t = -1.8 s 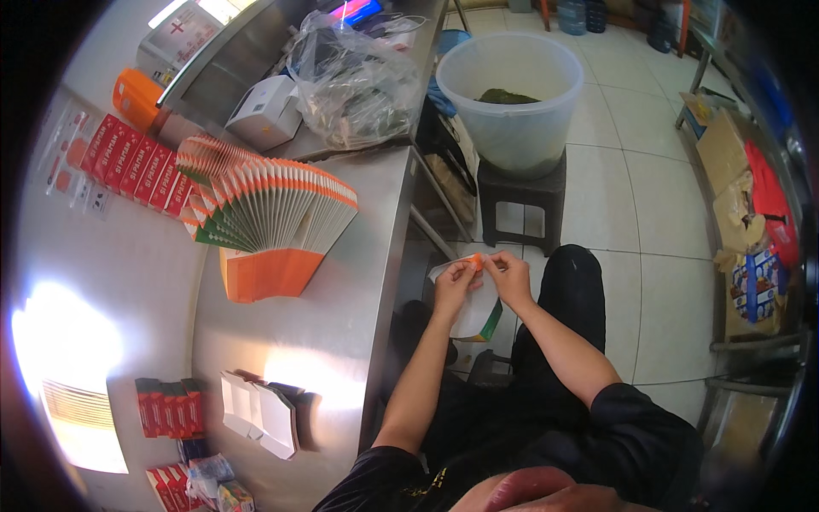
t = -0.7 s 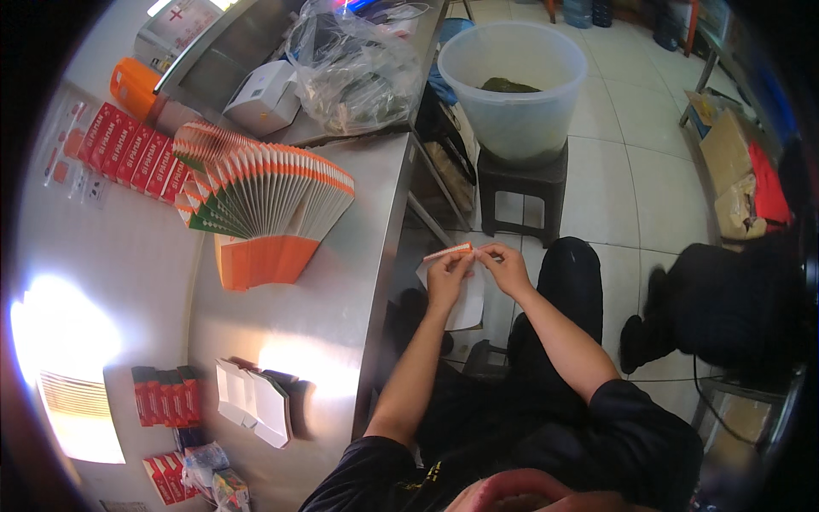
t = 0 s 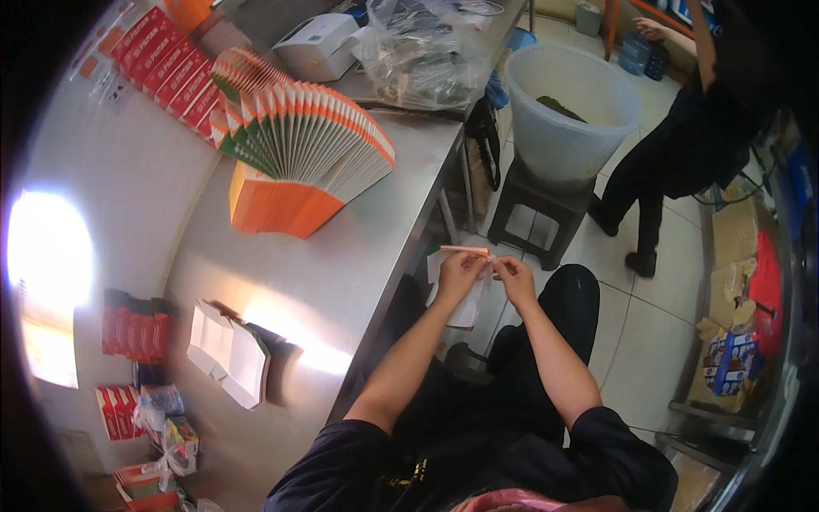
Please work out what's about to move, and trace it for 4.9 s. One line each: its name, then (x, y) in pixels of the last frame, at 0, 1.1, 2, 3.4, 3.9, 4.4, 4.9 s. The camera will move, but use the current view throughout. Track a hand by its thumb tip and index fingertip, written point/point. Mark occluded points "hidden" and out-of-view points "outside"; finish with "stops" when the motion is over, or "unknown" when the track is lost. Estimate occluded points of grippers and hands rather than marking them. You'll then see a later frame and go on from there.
white paper food box with orange, green and yellow sides: (465, 288) (466, 221) (485, 229) (491, 288) (488, 288) (494, 294) (496, 284)
left hand: (484, 260)/(483, 255) (483, 231)/(485, 223) (500, 244)/(502, 238) (480, 250)/(481, 244) (477, 247)/(477, 240) (482, 253)/(480, 243) (488, 256)/(486, 244)
right hand: (494, 260)/(493, 257) (331, 380)/(268, 421) (508, 245)/(514, 248) (507, 244)/(495, 250) (491, 255)/(494, 251) (488, 255)/(482, 257) (495, 255)/(494, 250)

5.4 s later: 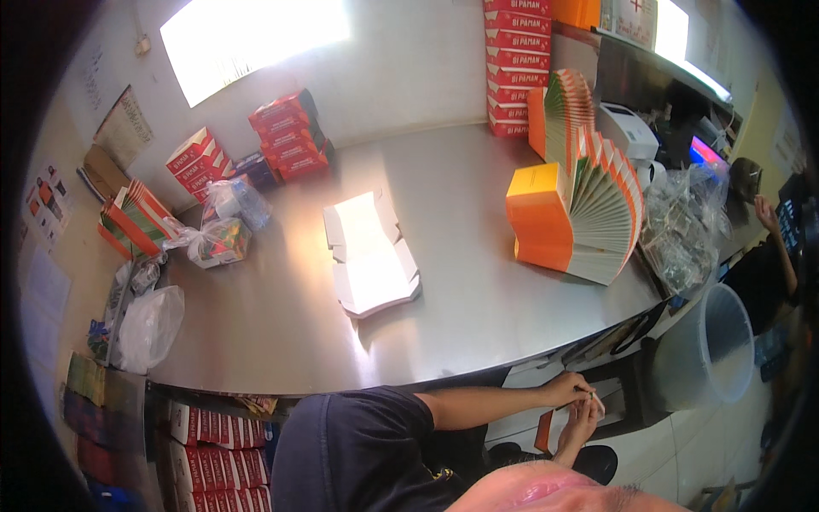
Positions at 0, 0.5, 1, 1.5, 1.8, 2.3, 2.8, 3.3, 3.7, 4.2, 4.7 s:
white paper food box with orange, green and yellow sides: (558, 422) (546, 425) (546, 423) (558, 411) (559, 420) (541, 411) (550, 414) (566, 421) (582, 389) (575, 386) (575, 405)
left hand: (586, 398)/(593, 390) (583, 405)/(586, 391) (580, 398)/(585, 387) (576, 384)/(586, 362) (581, 394)/(593, 377) (580, 389)/(577, 385) (588, 379)/(571, 388) (577, 404)/(562, 411) (582, 376)/(580, 361) (580, 382)/(584, 381) (570, 405)/(587, 365)
right hand: (590, 400)/(589, 395) (582, 403)/(584, 396) (576, 398)/(573, 394) (593, 402)/(599, 400) (604, 410)/(597, 392) (600, 409)/(580, 393) (591, 400)/(577, 395) (609, 414)/(600, 401) (587, 402)/(585, 400) (574, 409)/(594, 393) (588, 405)/(590, 409)

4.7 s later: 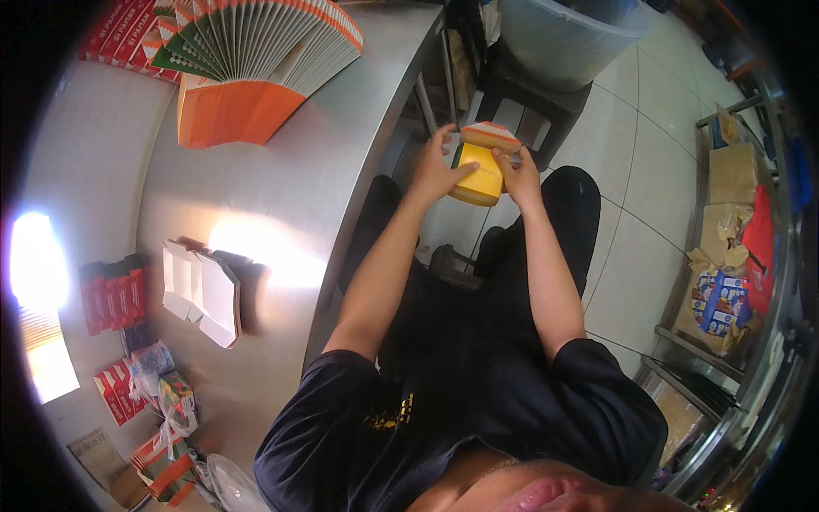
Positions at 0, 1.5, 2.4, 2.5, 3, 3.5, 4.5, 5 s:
white paper food box with orange, green and yellow sides: (482, 164) (177, 65) (210, 40) (199, 46) hidden hidden hidden hidden
white paper food box with orange, green and yellow sides: (201, 291) (201, 291) (201, 291) (201, 291) (201, 291) (203, 310) (125, 333) (528, 163)
left hand: (477, 170)/(451, 125) (173, 101)/(175, 48) (261, 8)/(248, 4) (256, 28)/(242, 31) (172, 152)/(161, 139) (235, 313)/(215, 290) (188, 312)/(184, 321) (486, 246)/(500, 237)
right hand: (495, 151)/(503, 151) (507, 149)/(486, 140) (469, 159)/(455, 150) (465, 158)/(451, 148) (503, 149)/(485, 143) (463, 157)/(451, 156) (458, 178)/(450, 171) (566, 148)/(548, 135)

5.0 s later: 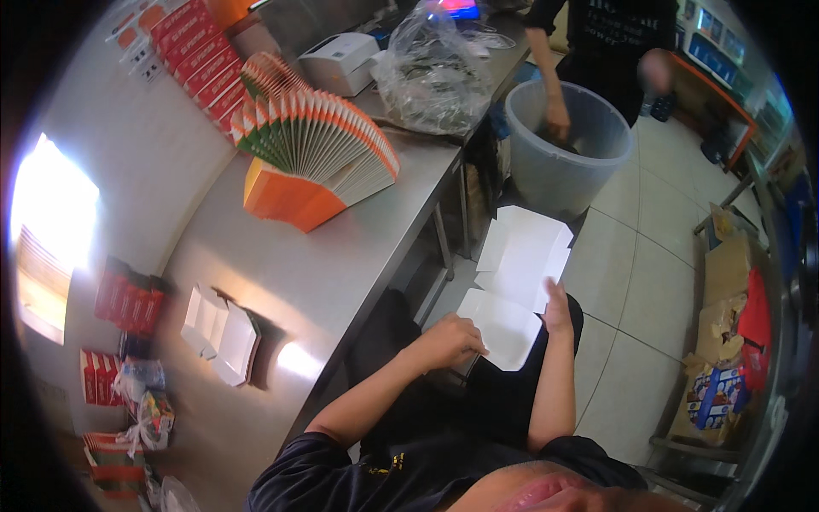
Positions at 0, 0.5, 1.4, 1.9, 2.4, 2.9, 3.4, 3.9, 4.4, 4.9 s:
white paper food box with orange, green and yellow sides: (514, 287) (449, 321) (458, 318) (456, 319) (458, 320) (451, 315) (448, 319) (461, 304) stops
left hand: (472, 356)/(485, 350) (453, 265)/(447, 258) (463, 278)/(462, 278) (468, 281)/(464, 279) (466, 280)/(466, 280) (465, 279)/(465, 280) (463, 283)/(461, 280) (455, 272)/(445, 272) (465, 286)/(464, 265) (463, 273)/(456, 260)
right hand: (550, 274)/(537, 263) (464, 290)/(458, 265) (479, 271)/(480, 275) (478, 276)/(476, 279) (475, 278)/(475, 280) (471, 279)/(471, 278) (467, 282)/(470, 286) (487, 272)/(491, 273) (506, 267)/(505, 271) (500, 260)/(498, 258)

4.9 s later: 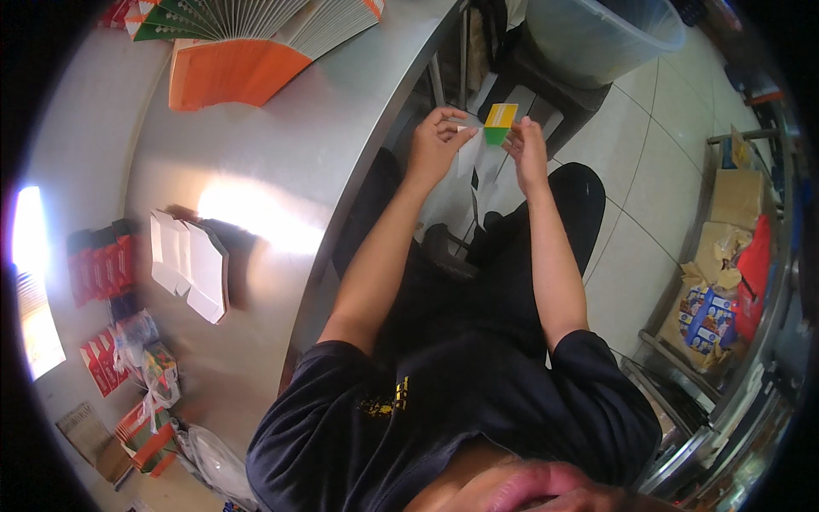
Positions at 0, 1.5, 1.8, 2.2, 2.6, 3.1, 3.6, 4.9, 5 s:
white paper food box with orange, green and yellow sides: (479, 173) (481, 195) (480, 185) (479, 180) (476, 180) (504, 141) (516, 100) (469, 165) (467, 161)
left hand: (474, 134)/(465, 117) (478, 136)/(478, 127) (479, 134)/(474, 121) (483, 139)/(478, 127) (482, 139)/(470, 130) (454, 132)/(450, 107) (468, 148)/(436, 113) (477, 133)/(474, 131) (484, 139)/(482, 141)
right hand: (518, 121)/(514, 117) (489, 143)/(483, 144) (488, 137)/(479, 138) (489, 139)/(487, 133) (479, 143)/(475, 136) (470, 147)/(468, 164) (513, 136)/(512, 128) (501, 158)/(499, 136) (509, 149)/(518, 142)

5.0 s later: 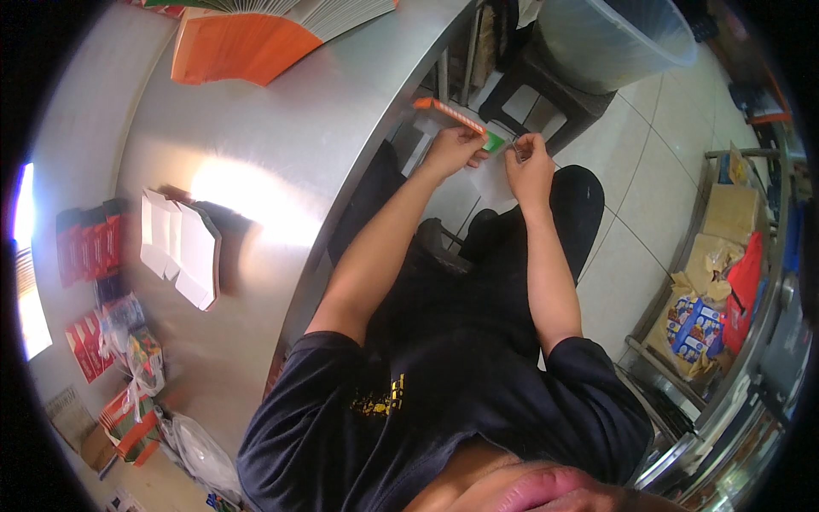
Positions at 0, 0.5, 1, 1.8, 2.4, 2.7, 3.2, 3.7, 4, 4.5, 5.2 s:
white paper food box with orange, green and yellow sides: (468, 156) (464, 154) (464, 159) (452, 153) (489, 138) (490, 133) (499, 135) (517, 145) (517, 145) (515, 149) (509, 160)
left hand: (486, 136)/(484, 137) (493, 142)/(495, 146) (491, 148)/(492, 145) (477, 156)/(478, 156) (455, 134)/(437, 120) (448, 135)/(448, 123) (456, 131)/(457, 123) (479, 148)/(477, 133) (481, 142)/(477, 132) (481, 142)/(481, 132) (478, 148)/(476, 136)
right hand: (511, 147)/(521, 140) (510, 139)/(512, 153) (504, 141)/(506, 149) (486, 152)/(493, 160) (513, 148)/(519, 149) (510, 143)/(514, 145) (508, 135)/(504, 147) (488, 142)/(487, 141) stops

